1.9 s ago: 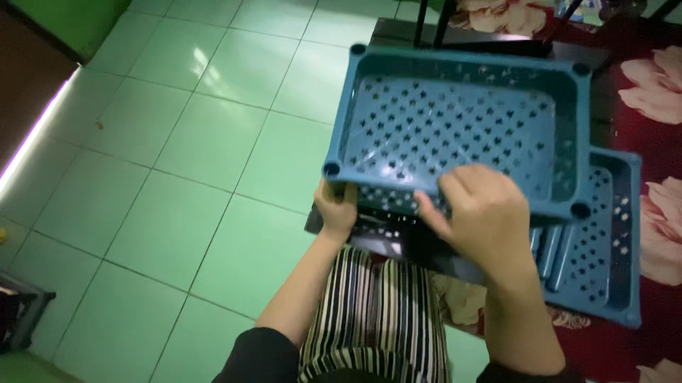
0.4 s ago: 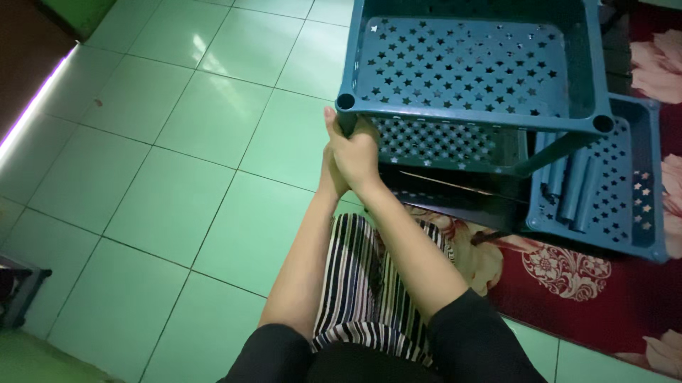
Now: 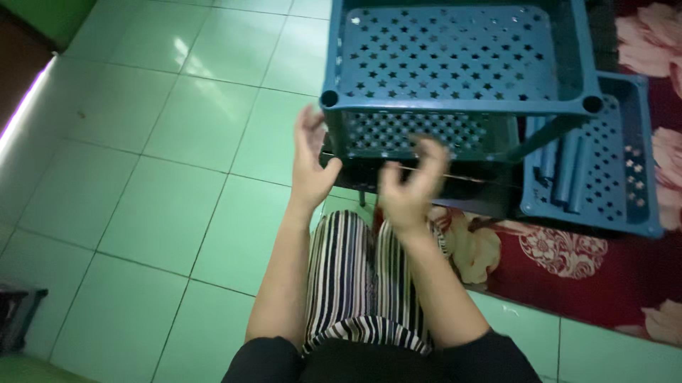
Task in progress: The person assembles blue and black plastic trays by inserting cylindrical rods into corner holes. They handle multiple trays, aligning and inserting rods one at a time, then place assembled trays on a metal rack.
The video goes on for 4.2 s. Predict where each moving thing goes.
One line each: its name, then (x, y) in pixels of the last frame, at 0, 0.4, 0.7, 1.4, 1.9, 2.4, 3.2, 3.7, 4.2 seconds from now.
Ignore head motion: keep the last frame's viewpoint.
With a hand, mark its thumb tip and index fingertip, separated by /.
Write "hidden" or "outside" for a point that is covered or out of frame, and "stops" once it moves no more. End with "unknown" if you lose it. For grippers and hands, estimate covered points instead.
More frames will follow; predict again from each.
blue plastic tray with open corner holes: (453, 48) (453, 48) (438, 63) (435, 60) (434, 57) (433, 59) (435, 57) stops
blue plastic rod: (546, 136) (544, 134) (535, 141) (531, 142) (536, 141) (543, 140) stops
left hand: (338, 153)/(308, 106) (384, 123)/(340, 97) (362, 99)/(333, 91) (353, 96)/(328, 88) (345, 92)/(322, 88) (348, 92)/(325, 88) (350, 95)/(325, 88) stops
right hand: (397, 161)/(424, 137) (523, 118)/(557, 106) (517, 113)/(523, 116) (513, 119)/(524, 116) (508, 131)/(515, 145) (515, 128)/(523, 141) (527, 119)/(519, 126) (516, 135)/(526, 146) (526, 122)/(519, 131)

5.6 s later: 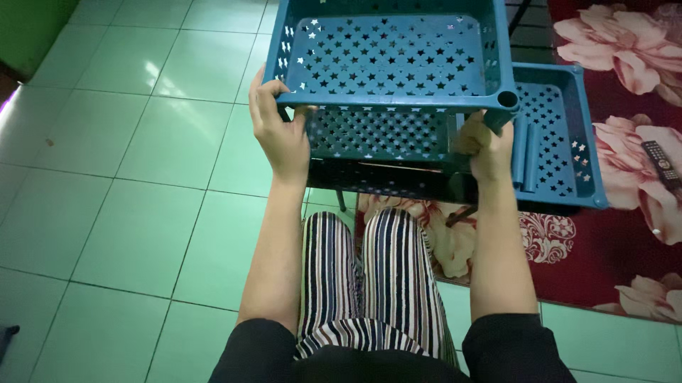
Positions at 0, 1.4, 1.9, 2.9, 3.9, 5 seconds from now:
blue plastic tray with open corner holes: (389, 51) (394, 48) (399, 35) (407, 37) (407, 28) (409, 30)
blue plastic rod: (494, 121) (400, 50) (410, 41) hidden hidden hidden
blue plastic rod: (285, 114) (285, 114) (291, 115) (298, 112) (298, 107) (298, 104)
left hand: (313, 97)/(286, 91) (322, 97)/(292, 88) (321, 100)/(286, 87) (318, 106)/(316, 106) (318, 106)/(314, 103) (316, 96)/(313, 100)
right hand: (471, 126)/(478, 132) (399, 62)/(405, 38) (505, 41)/(531, 16) (512, 75)/(511, 39) (513, 65)/(511, 30) (511, 68)/(506, 39)

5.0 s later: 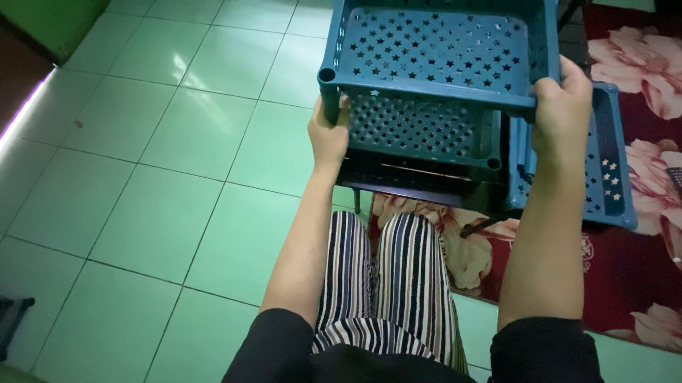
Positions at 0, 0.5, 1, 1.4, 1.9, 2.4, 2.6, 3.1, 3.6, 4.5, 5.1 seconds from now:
blue plastic tray with open corner holes: (439, 45) (438, 41) (432, 41) (443, 50) (446, 41) (446, 44) (441, 46) (447, 45) (421, 47) (402, 65) (402, 67)
blue plastic rod: (330, 104) (331, 103) (331, 102) (328, 101) (332, 102) (331, 102) (328, 101) (325, 101) (332, 106) (327, 109) (303, 119)
left hand: (346, 100)/(342, 103) (348, 106)/(347, 117) (350, 108)/(347, 116) (342, 100)/(339, 116) (348, 107)/(346, 116) (348, 97)/(336, 96) (331, 101)/(328, 85) (327, 90)/(323, 73) (346, 112)/(340, 119) (339, 117)/(333, 117) (310, 124)/(310, 114)
right hand: (536, 86)/(533, 58) (537, 75)/(532, 42) (527, 77)/(522, 52) (541, 97)/(541, 63) (549, 74)/(546, 41) (543, 81)/(540, 52) (538, 86)/(534, 54) (546, 87)/(550, 53) (511, 101)/(513, 70) (452, 128)/(476, 102) (453, 129)/(479, 105)

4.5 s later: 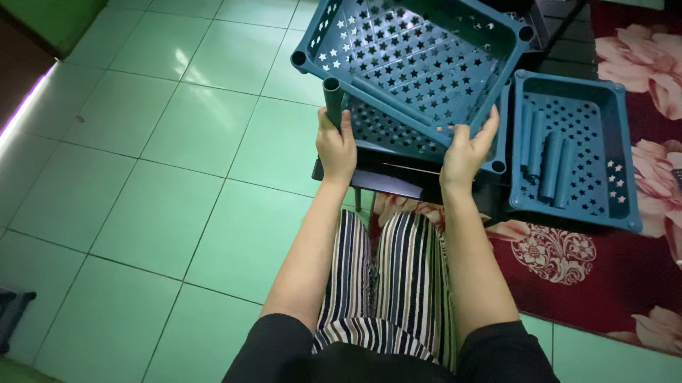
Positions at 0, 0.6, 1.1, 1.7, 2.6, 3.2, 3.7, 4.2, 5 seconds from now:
blue plastic tray with open corner holes: (410, 59) (410, 61) (409, 52) (350, 42) (354, 74) (356, 78) (396, 105) (410, 136) (425, 167)
blue plastic rod: (334, 104) (309, 115) (418, 79) (335, 73) stops
blue plastic rod: hidden hidden hidden hidden (473, 112) (519, 89) (438, 76) (389, 166) (389, 166)
left hand: (345, 112)/(339, 112) (315, 120)/(315, 109) (386, 77)/(387, 34) (335, 97)/(285, 67) (312, 119)/(299, 79) (307, 117)/(298, 80) (347, 150)/(332, 101) (344, 181)/(338, 131) (354, 210)/(351, 154)
right hand: (461, 124)/(487, 97) (463, 125)/(489, 100) (480, 118)/(504, 82) (414, 143)/(427, 107) (441, 108)/(444, 125) (514, 112)/(524, 84) (437, 59)/(442, 25) (432, 67)/(439, 39) (437, 64)/(443, 41)

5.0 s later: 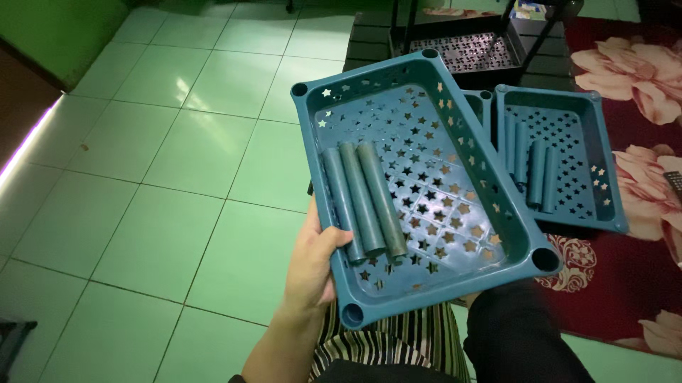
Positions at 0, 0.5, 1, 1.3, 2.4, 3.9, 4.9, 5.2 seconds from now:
blue plastic tray with open corner holes: (413, 189) (402, 185) (364, 144) (367, 133) (407, 110) (395, 130) (395, 133) (394, 136)
blue plastic rod: hidden hidden (457, 56) (430, 51) (395, 170) stops
left hand: (347, 235)/(342, 179) (322, 222)/(328, 176) (315, 198)/(306, 155) (340, 179)/(320, 141) (368, 174)/(342, 146) (304, 169)/(300, 152) (315, 175)/(307, 154) (314, 178)/(305, 157)
right hand: (421, 86)/(425, 64) (422, 86)/(422, 67) (441, 55)/(447, 40) (434, 81)/(440, 57) (480, 186)/(483, 171) (475, 194)/(466, 168) (473, 195)/(464, 173) (465, 198)/(462, 176)

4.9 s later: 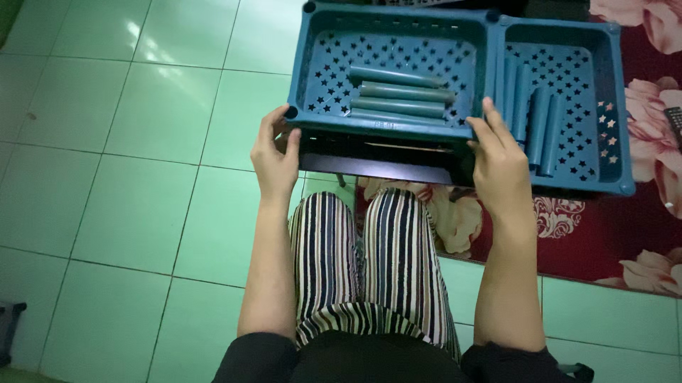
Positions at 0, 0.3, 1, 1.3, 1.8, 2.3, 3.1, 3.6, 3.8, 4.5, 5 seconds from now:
blue plastic tray with open corner holes: (392, 72) (390, 76) (379, 91) (379, 91) (379, 91) hidden hidden hidden hidden hidden hidden
blue plastic tray with capped corners: (561, 106) (561, 106) (572, 103) (607, 68) (472, 43) (395, 71) (395, 70) (391, 69) (412, 79) stops
left hand: (296, 130)/(284, 105) (295, 133)/(282, 108) (289, 139)/(276, 115) (292, 140)/(280, 116) (303, 133)/(275, 99) (295, 131)/(276, 97) (286, 124)/(279, 105) (282, 125)/(279, 103) (259, 108)/(268, 96) (333, 71)/(285, 24) (448, 35)/outside
right hand: (480, 141)/(470, 116) (471, 145)/(468, 120) (508, 169)/(520, 155) (569, 172)/(575, 160) (520, 141)/(520, 124) (465, 132)/(461, 123) (493, 133)/(486, 112) (474, 140)/(480, 104) (486, 122)/(508, 73) (425, 98)/(467, 26) (492, 42)/outside

